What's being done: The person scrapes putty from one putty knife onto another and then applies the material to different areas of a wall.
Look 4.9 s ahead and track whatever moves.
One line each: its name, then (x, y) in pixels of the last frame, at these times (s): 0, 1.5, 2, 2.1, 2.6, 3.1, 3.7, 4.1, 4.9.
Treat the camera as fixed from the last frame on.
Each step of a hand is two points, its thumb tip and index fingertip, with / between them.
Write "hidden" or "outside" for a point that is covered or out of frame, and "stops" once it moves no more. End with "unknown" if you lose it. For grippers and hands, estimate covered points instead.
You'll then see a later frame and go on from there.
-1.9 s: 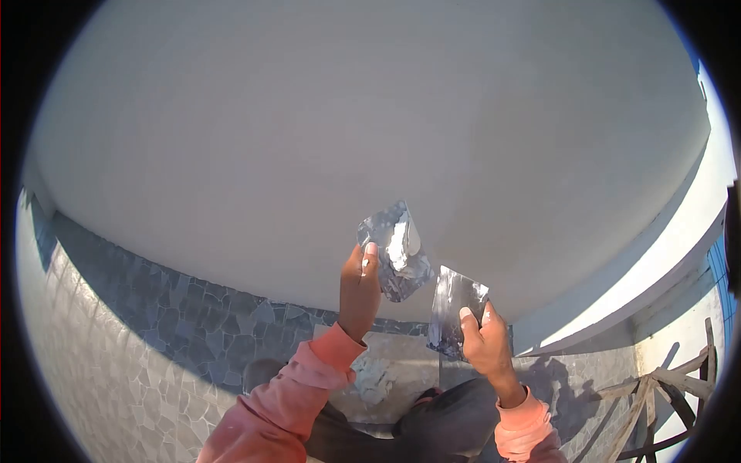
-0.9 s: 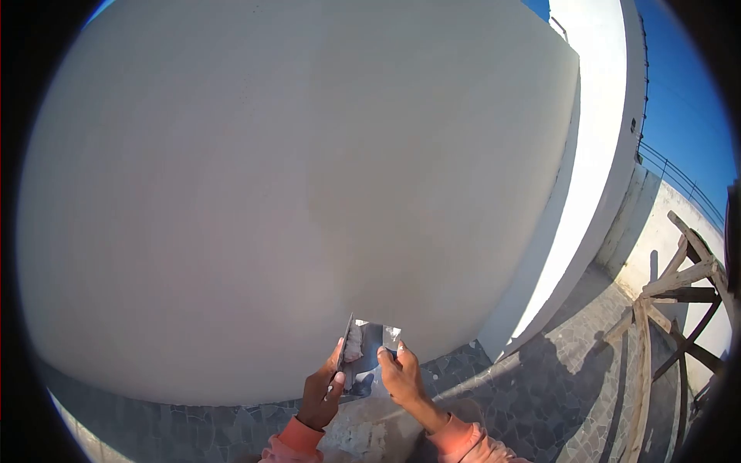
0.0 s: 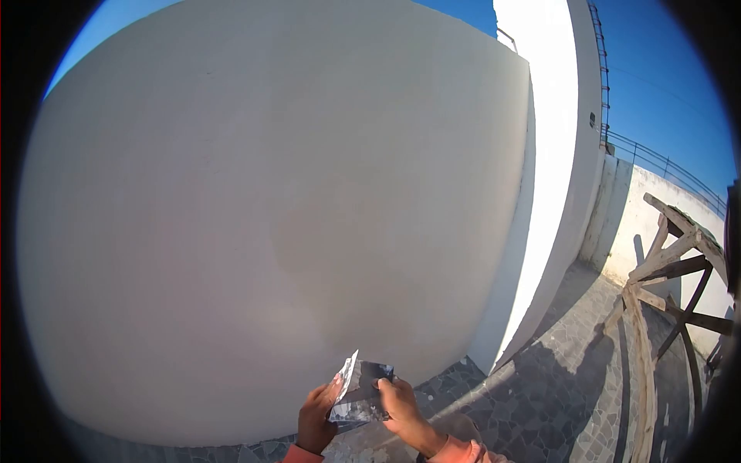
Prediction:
metal putty blade: (345, 384) (349, 395) (343, 400) (332, 398) (344, 400) (343, 395) (334, 387) (333, 389) (334, 397)
metal putty blade: (367, 391) (413, 345) (355, 386) (349, 392) (383, 386) (399, 393) (372, 406) (380, 406) (487, 238)
left hand: (335, 411)/(342, 383) (343, 401)/(341, 384) (325, 392)/(335, 380) (321, 390)/(333, 381) (327, 394)/(334, 386) (322, 389)/(329, 385) (320, 389)/(327, 390) (318, 389)/(326, 391) (314, 390)/(322, 380)
right hand: (375, 382)/(367, 380) (435, 349)/(434, 342) (378, 398)/(354, 382) (373, 407)/(344, 393) (392, 401)/(370, 388) (422, 401)/(398, 387) (384, 423)/(365, 411) (390, 423)/(371, 417) (493, 239)/(487, 235)

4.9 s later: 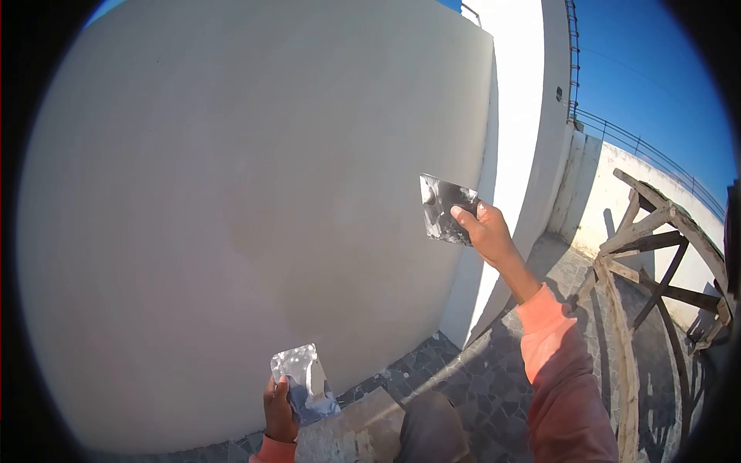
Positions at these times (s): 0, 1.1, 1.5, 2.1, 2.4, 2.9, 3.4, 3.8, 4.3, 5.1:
metal putty blade: (448, 211) (385, 31) (344, 59) (377, 56) (354, 59) (371, 44) (314, 111) (381, 90) (276, 51) outside
right hand: (454, 211)/(448, 208) (403, 42)/(388, 28) (363, 73)/(346, 54) (385, 71)/(381, 56) (360, 72)/(357, 55) (378, 52)/(375, 43) (338, 116)/(306, 104) (387, 92)/(387, 87) (294, 56)/(274, 45) outside

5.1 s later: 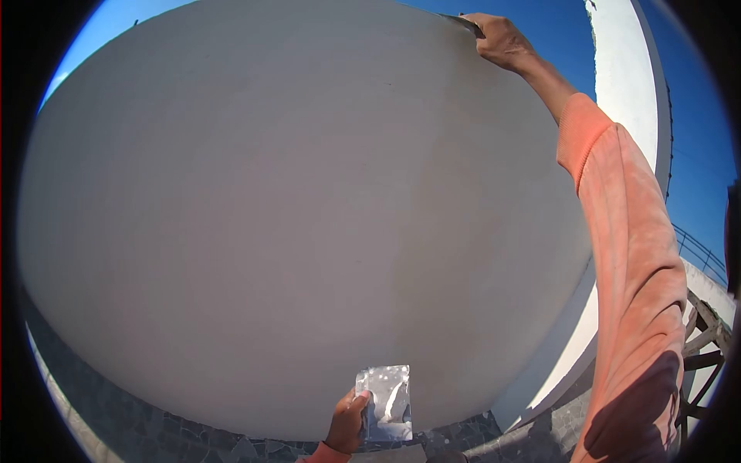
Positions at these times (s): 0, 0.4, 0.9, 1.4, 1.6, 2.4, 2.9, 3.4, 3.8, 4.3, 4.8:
metal putty blade: (463, 23) (459, 30) (460, 54) (461, 50) (450, 25) (450, 111) (511, 59) (463, 49) (457, 51) (443, 290) (422, 411)
left hand: (365, 395)/(376, 385) (365, 396)/(375, 387) (366, 397)/(375, 388) (366, 397)/(375, 388) (366, 397)/(375, 388) (366, 399)/(375, 389) (366, 399)/(376, 390) (369, 401)/(379, 392) (369, 402)/(378, 393) (370, 403)/(380, 403) (365, 400)/(373, 402)
right hand: (472, 32)/(456, 22) (475, 41)/(459, 29) (474, 70)/(455, 43) (487, 68)/(467, 46) (479, 40)/(456, 22) (457, 131)/(438, 106) (513, 81)/(508, 58) (487, 74)/(468, 49) (479, 76)/(459, 47) (477, 298)/(452, 289) (451, 406)/(426, 410)

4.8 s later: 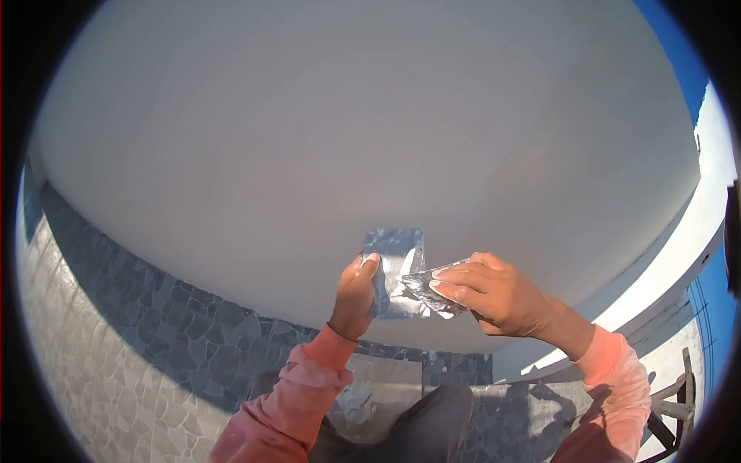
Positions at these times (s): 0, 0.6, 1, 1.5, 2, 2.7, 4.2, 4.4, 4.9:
metal putty blade: (435, 288) (415, 297) (624, 44) outside outside outside (590, 17) (585, 42) (647, 21)
right hand: (469, 299)/(441, 288) (466, 304)/(428, 298) (641, 63)/(626, 39) unknown

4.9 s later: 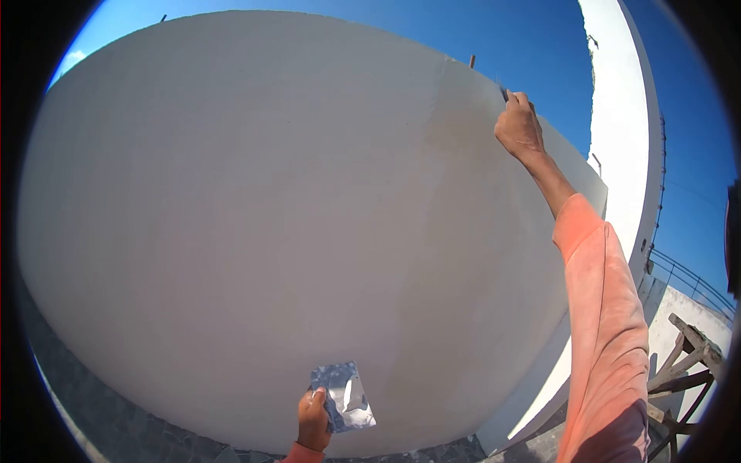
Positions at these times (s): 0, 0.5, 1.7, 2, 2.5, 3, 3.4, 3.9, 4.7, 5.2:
metal putty blade: (505, 94) (486, 89) (486, 74) (477, 100) (493, 87) (495, 119) (495, 91) (493, 74) (502, 95) (524, 103)
right hand: (507, 113)/(506, 93) (502, 113)/(490, 85) (512, 98)/(495, 74) (502, 123)/(482, 97) (518, 111)/(501, 85) (522, 135)/(504, 108) (512, 115)/(496, 90) (518, 101)/(500, 74) (518, 120)/(506, 94) (522, 122)/(523, 112)

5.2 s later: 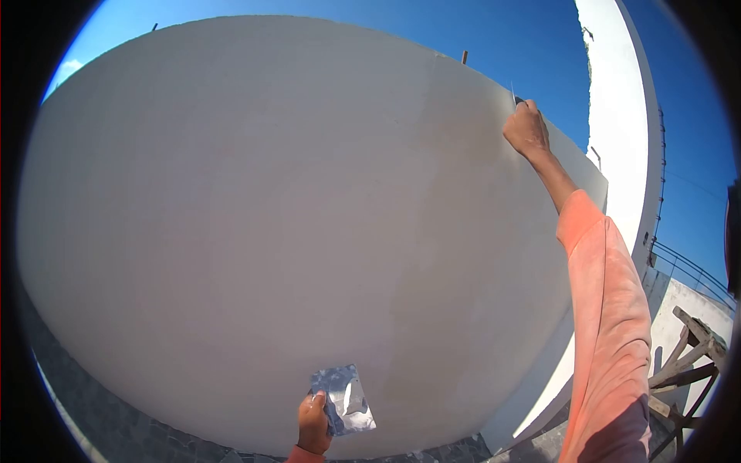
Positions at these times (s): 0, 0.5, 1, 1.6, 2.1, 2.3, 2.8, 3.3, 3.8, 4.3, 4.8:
metal putty blade: (518, 100) (445, 94) (472, 76) (453, 64) (428, 121) (456, 64) (454, 94) (467, 68) (429, 142) (496, 89) (477, 131)
right hand: (516, 120)/(517, 109) (474, 113)/(459, 91) (478, 98)/(479, 92) (473, 86)/(459, 65) (463, 129)/(438, 106) (483, 85)/(463, 64) (485, 108)/(461, 85) (484, 91)/(474, 71) (457, 159)/(435, 133) (511, 113)/(497, 87) (502, 154)/(484, 129)

